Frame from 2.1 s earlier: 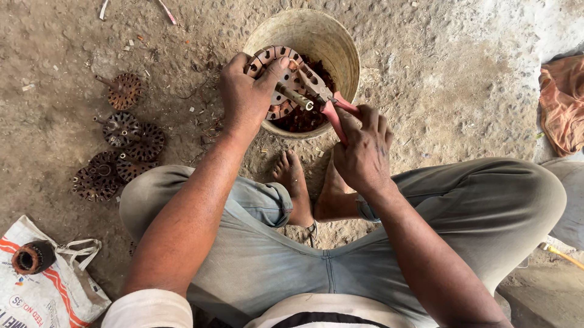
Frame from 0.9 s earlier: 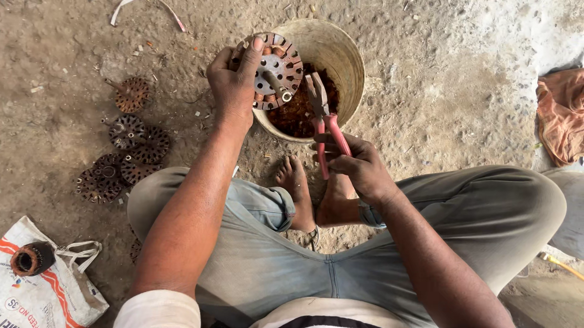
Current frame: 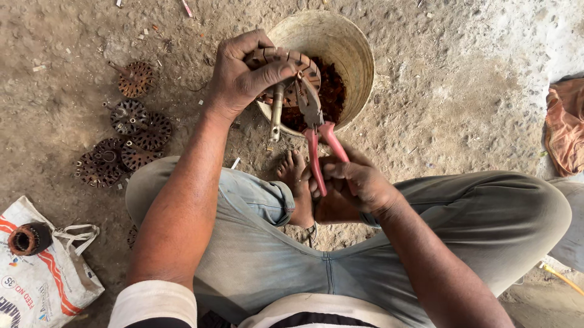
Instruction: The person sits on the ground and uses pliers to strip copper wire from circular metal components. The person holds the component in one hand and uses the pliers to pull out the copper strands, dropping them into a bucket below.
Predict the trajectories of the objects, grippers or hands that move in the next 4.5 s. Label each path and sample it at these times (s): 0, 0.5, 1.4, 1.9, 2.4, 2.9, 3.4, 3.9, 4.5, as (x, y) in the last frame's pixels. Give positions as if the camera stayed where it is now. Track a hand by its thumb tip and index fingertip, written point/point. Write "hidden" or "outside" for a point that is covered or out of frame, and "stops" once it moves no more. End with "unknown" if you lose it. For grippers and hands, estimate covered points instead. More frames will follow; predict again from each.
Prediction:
round slotted metal stator with shaft and copper windings: (284, 77) (300, 78) (278, 72) (280, 72) (281, 75) (306, 71) (309, 67) (294, 59) (266, 60)
pliers with red handles: (317, 128) (324, 117) (314, 124) (310, 121) (317, 128) (333, 136) (338, 111) (332, 113) (322, 123)
left hand: (288, 70)/(277, 65) (308, 61)/(286, 67) (288, 67)/(270, 60) (296, 66)/(268, 62) (297, 79)/(269, 64) (306, 87)/(309, 58) (315, 63)/(308, 53) (300, 56)/(295, 45) (265, 44)/(259, 48)
right hand: (331, 168)/(317, 147) (318, 150)/(320, 143) (317, 162)/(305, 165) (321, 163)/(304, 143) (319, 170)/(302, 161) (322, 180)/(317, 180) (331, 131)/(338, 130) (319, 145)/(321, 140) (323, 172)/(312, 163)

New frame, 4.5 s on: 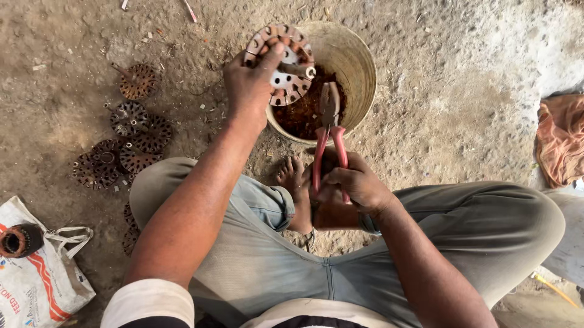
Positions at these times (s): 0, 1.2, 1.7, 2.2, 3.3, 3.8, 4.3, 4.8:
round slotted metal stator with shaft and copper windings: (279, 65) (308, 80) (317, 77) (294, 82) (296, 70) (306, 71) (304, 78) (304, 71)
pliers with red handles: (329, 128) (355, 110) (343, 116) (325, 151) (327, 131) (331, 125) stops
left hand: (280, 48)/(273, 53) (312, 70)/(304, 73) (327, 73)/(316, 67) (300, 81)/(286, 73) (287, 48)/(286, 67) (298, 56)/(299, 64) (318, 64)/(306, 54) (313, 57)/(301, 50)
right hand: (328, 176)/(318, 167) (357, 149)/(383, 111) (342, 154)/(350, 132) (330, 210)/(317, 192) (342, 188)/(309, 152) (339, 161)/(308, 148) (317, 153)/(318, 158) (321, 150)/(320, 150)

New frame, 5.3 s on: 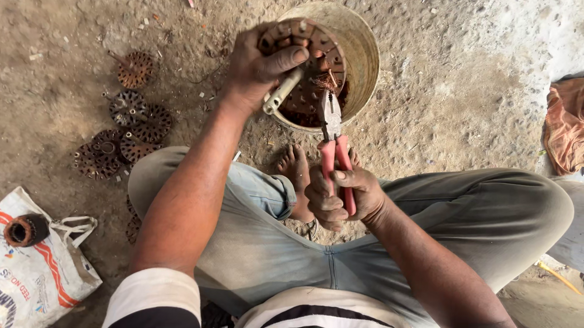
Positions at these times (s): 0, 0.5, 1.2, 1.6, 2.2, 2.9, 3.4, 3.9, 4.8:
round slotted metal stator with shaft and copper windings: (302, 64) (315, 83) (291, 83) (293, 85) (270, 64) (276, 82) (287, 83) (283, 81) (274, 78)
pliers with red handles: (333, 137) (353, 118) (336, 122) (325, 142) (306, 129) (314, 125) (325, 125) (310, 131) (310, 122)
left hand: (300, 57)/(296, 52) (255, 25)/(311, 66) (309, 38)/(292, 36) (303, 39)/(290, 36) (245, 13)/(256, 39) (274, 28)/(289, 51) (282, 28)/(280, 45) unknown
right hand: (341, 173)/(332, 191) (355, 133)/(361, 127) (337, 133)/(358, 130) (328, 164)/(330, 158) (304, 161)/(304, 159) (322, 155)/(321, 114) (322, 137)/(335, 131) (297, 161)/(303, 163) (312, 151)/(318, 112)

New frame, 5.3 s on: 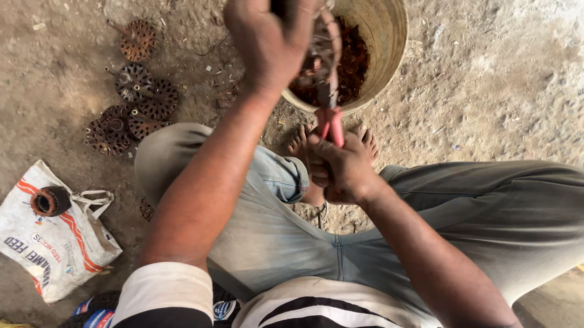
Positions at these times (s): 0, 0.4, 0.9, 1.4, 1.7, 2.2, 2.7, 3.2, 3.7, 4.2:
round slotted metal stator with shaft and copper windings: (318, 47) (299, 42) (303, 36) (323, 35) (323, 50) (283, 36) (286, 53) (314, 59) (323, 62) (308, 60)
pliers with red handles: (329, 108) (330, 109) (318, 114) (331, 109) (324, 117) (321, 121) (331, 113) (353, 97) (359, 96) (334, 123)
left hand: outside/(301, 5) outside/(272, 14) outside/(269, 10) outside/(295, 6) (359, 24)/outside outside/(250, 5) outside/(275, 11) outside/(325, 18) (315, 11)/(326, 36) outside/(317, 27)
right hand: (313, 137)/(316, 146) (317, 135)/(317, 141) (315, 155)/(297, 139) (329, 142)/(297, 145) (315, 150)/(318, 148) (320, 149)/(324, 139) (325, 145)/(340, 94) (345, 132)/(369, 80) (347, 131)/(369, 84) (331, 164)/(313, 155)

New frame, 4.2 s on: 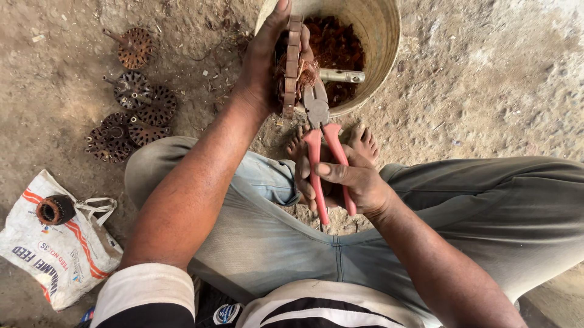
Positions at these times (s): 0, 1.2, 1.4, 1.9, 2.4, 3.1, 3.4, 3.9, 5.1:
round slotted metal stator with shaft and copper windings: (292, 68) (296, 75) (301, 69) (308, 56) (307, 51) (291, 41) (289, 37) (290, 36) (286, 48)
pliers with red handles: (319, 128) (317, 125) (327, 116) (342, 114) (357, 93) (348, 93) (339, 103) (328, 110) (337, 106)
left hand: (278, 10)/(300, 36) (287, 18)/(306, 50) (288, 11)/(306, 39) (288, 30)/(302, 22) (317, 26)/(299, 10) (295, 11)/(272, 21) (288, 6)/(265, 31) (277, 5)/(271, 22) (293, 14)/(268, 30)
right hand: (318, 167)/(301, 159) (319, 166)/(308, 148) (331, 163)/(318, 132) (330, 162)/(320, 138) (346, 121)/(350, 104) (344, 127)/(350, 125) (335, 141)/(327, 132) (331, 152)/(316, 127) (335, 153)/(326, 113)

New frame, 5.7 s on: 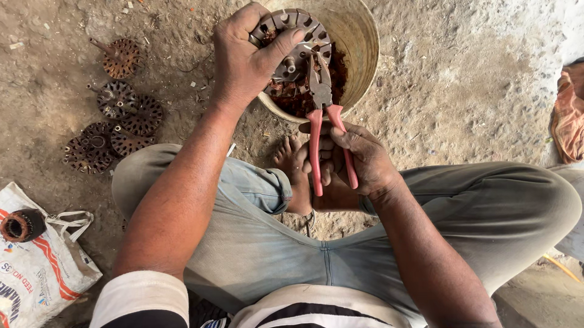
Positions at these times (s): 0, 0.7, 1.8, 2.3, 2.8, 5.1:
round slotted metal stator with shaft and copper windings: (292, 52) (261, 39) (288, 66) (276, 77) (266, 87) (293, 58)
pliers with red handles: (323, 107) (321, 112) (323, 112) (325, 101) (333, 102) (300, 121)
left hand: (299, 34)/(283, 32) (267, 16)/(247, 5) (272, 37)/(262, 53) unknown
right hand: (338, 132)/(313, 124) (325, 131)/(308, 132) (316, 146)/(312, 126) (327, 142)/(310, 117) (321, 139)/(319, 120) (296, 154)/(300, 155)

